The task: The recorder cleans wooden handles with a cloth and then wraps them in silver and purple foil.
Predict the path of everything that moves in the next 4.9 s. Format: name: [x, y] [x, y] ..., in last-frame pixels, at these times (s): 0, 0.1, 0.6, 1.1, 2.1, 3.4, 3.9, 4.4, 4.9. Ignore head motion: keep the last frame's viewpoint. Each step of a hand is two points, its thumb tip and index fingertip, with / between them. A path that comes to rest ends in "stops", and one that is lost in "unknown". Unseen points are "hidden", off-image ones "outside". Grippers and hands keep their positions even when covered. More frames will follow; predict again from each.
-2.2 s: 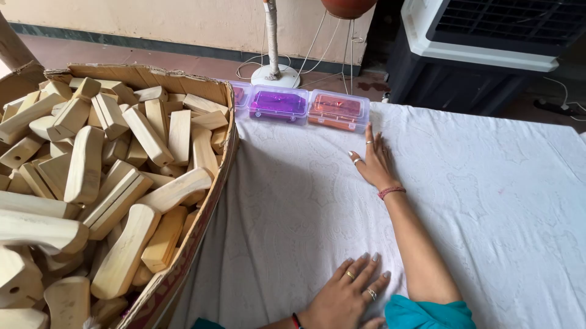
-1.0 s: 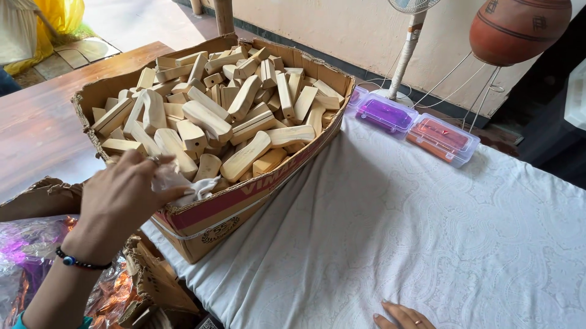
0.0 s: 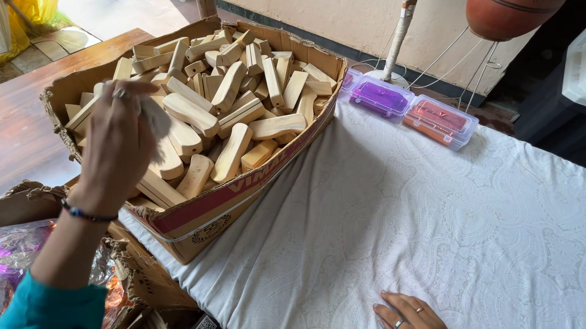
white cloth: [154, 119] [172, 114] [250, 144] [303, 143] [323, 218] hidden [210, 112] [258, 132] [274, 121]
wooden handle: [192, 114] [192, 114] [320, 121] [414, 230] [414, 230] [414, 230] [403, 231] [381, 226] [359, 221]
wooden handle: [229, 87] [229, 87] [229, 87] [229, 87] hidden [339, 237] [404, 218] [353, 195] [339, 194]
wooden handle: [273, 81] [273, 81] [273, 81] [273, 81] [273, 81] [273, 81] [273, 81] [290, 83] [282, 70]
wooden handle: [277, 126] [277, 126] [277, 126] [277, 126] [277, 126] [277, 126] [277, 126] [312, 153] [340, 175]
left hand: [142, 102]/[149, 98] [194, 112]/[157, 113] [337, 193]/[341, 163] [369, 148]/[372, 132] [372, 221]/[362, 208] [259, 121]/[237, 104] [248, 96]/[250, 72] [282, 84]/[269, 92] [295, 90]/[273, 93]
right hand: [382, 316]/[379, 307] [382, 317]/[377, 306] [381, 320]/[380, 294] [382, 321]/[384, 315] [384, 322]/[382, 311] [353, 250]/[345, 223] [420, 236]/[416, 212] [370, 218]/[367, 192] [354, 230]/[362, 191]

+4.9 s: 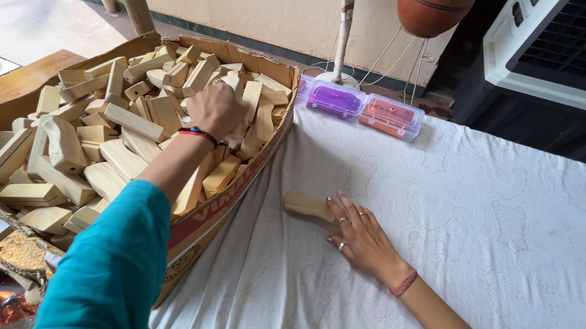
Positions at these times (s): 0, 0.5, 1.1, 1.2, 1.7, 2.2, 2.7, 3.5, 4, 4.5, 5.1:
white cloth: [231, 139] [291, 195] [425, 266] [425, 252] [451, 222] [416, 219] [409, 223] [412, 227] [397, 226] [429, 231] [409, 220]
wooden handle: [334, 229] [310, 228] stops
wooden handle: [309, 207] [331, 204] stops
wooden handle: [229, 87] [350, 192] [326, 177] [326, 177] [414, 205] [407, 217] [388, 233] [408, 222] [411, 231] [414, 239] [403, 246]
wooden handle: [303, 182] [333, 198] [320, 183] stops
left hand: [247, 104]/[224, 110] [329, 203]/[335, 179] [424, 255]/[431, 225] [394, 207]/[384, 184] [402, 205]/[406, 210] [396, 219]/[408, 229] [376, 213]/[396, 231] [391, 213]/[409, 227] [383, 218]/[397, 226] [413, 248]/[407, 248] [379, 218]/[399, 230]
right hand: [331, 238]/[332, 197] [389, 283]/[387, 257] [417, 275]/[417, 253] [435, 260]/[425, 256] [481, 234]/[462, 228] [402, 242]/[393, 222] [386, 250]/[392, 235] [425, 239]/[414, 222] [385, 250]/[388, 231] [436, 228]/[442, 212] [393, 250]/[385, 219]

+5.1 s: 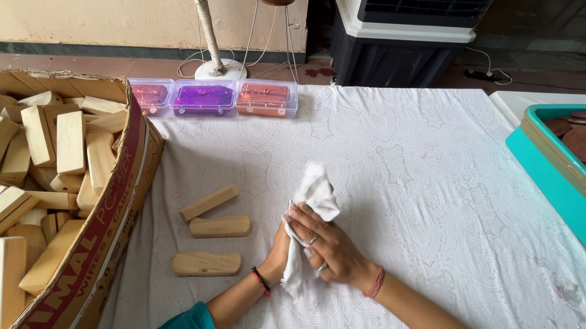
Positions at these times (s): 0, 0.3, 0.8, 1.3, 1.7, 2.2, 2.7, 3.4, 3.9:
white cloth: [311, 206] [324, 216] [325, 206] [310, 198] [323, 188] [347, 186] [378, 176] [345, 194] [345, 192]
wooden handle: [317, 232] [313, 239] [316, 234] [320, 230] [329, 223] [329, 204] [321, 208] [324, 217] [331, 214]
left hand: [292, 208]/[316, 211] [312, 218]/[322, 232] [294, 211]/[311, 211] [308, 218]/[317, 228] [342, 246]/[317, 198] [322, 221]/[310, 195] [315, 214]/[318, 213] [324, 228]/[321, 209] [317, 230]/[305, 195]
right hand: [306, 243]/[289, 214] [347, 196]/[336, 198] [296, 250]/[287, 221] [327, 213]/[323, 180] [340, 208]/[325, 214] [353, 195]/[345, 192] [349, 203]/[344, 176] [353, 206]/[346, 190] [352, 200]/[345, 191]

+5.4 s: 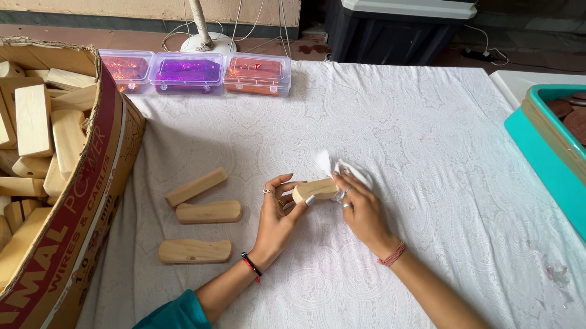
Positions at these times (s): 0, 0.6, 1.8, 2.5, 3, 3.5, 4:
white cloth: [341, 172] [326, 188] [332, 181] [323, 195] [312, 182] [374, 160] [422, 175]
wooden handle: [316, 190] hidden hidden [297, 193] [320, 227] [358, 168] [398, 158]
wooden handle: [196, 186] [196, 186] [196, 186] [196, 186] [196, 186] [196, 186] [247, 158]
left hand: [305, 202]/[289, 176] [309, 214]/[281, 166] [310, 211]/[274, 165] [305, 199]/[299, 176] [333, 242]/[319, 219] [298, 192]/[283, 167] [249, 163]/[239, 140]
right hand: [348, 197]/[335, 175] [317, 215]/[304, 198] [326, 207]/[315, 186] [331, 195]/[323, 189] [321, 212]/[305, 194] [378, 164]/[380, 158] [430, 172]/[423, 159]

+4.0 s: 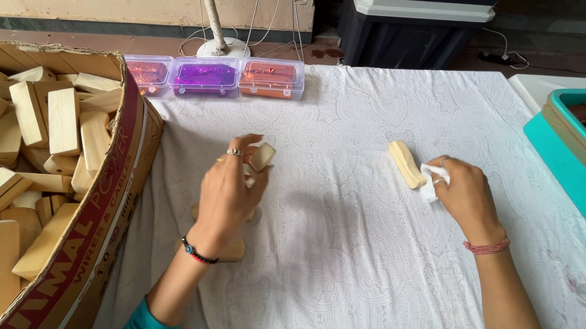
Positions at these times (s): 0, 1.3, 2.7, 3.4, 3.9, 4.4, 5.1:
white cloth: [431, 181] [347, 179] [347, 185] [340, 184] [351, 171] [343, 180] [338, 178]
wooden handle: [260, 159] [320, 199] [315, 201] [327, 200] [327, 198] [317, 200] [321, 200]
left hand: [261, 164]/[252, 142] [321, 221]/[313, 182] [318, 208]/[320, 190] [320, 214]/[318, 183] [321, 217]/[315, 194] [318, 213]/[315, 189] [321, 214]/[320, 190]
right hand: [439, 178]/[432, 165] [351, 198]/[342, 174] [346, 207]/[336, 197] [361, 197]/[350, 181] [357, 196]/[350, 174] [333, 217]/[328, 190] [345, 204]/[339, 186]

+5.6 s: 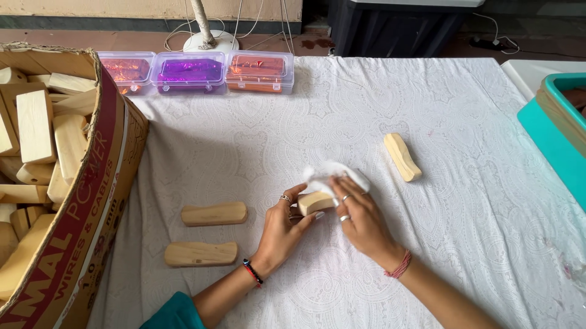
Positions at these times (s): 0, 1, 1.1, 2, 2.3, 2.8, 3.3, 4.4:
white cloth: [333, 176] [325, 178] [324, 180] [327, 190] [333, 188] [325, 195] [332, 186] [344, 170]
wooden handle: [316, 202] [315, 195] [317, 197] [316, 214] [330, 211] [312, 224] [308, 218] [318, 200]
left hand: [314, 214]/[305, 185] [307, 207]/[309, 194] [315, 215]/[312, 197] [319, 227]/[322, 213] [328, 222]/[328, 210] [307, 207]/[322, 214] [301, 198]/[311, 186] [301, 198]/[322, 195]
right hand: [340, 204]/[333, 179] [344, 196]/[337, 180] [346, 195]/[336, 183] [344, 196]/[333, 189] [363, 185]/[341, 195] [339, 212]/[327, 195] [333, 213]/[318, 193] [335, 207]/[334, 183]

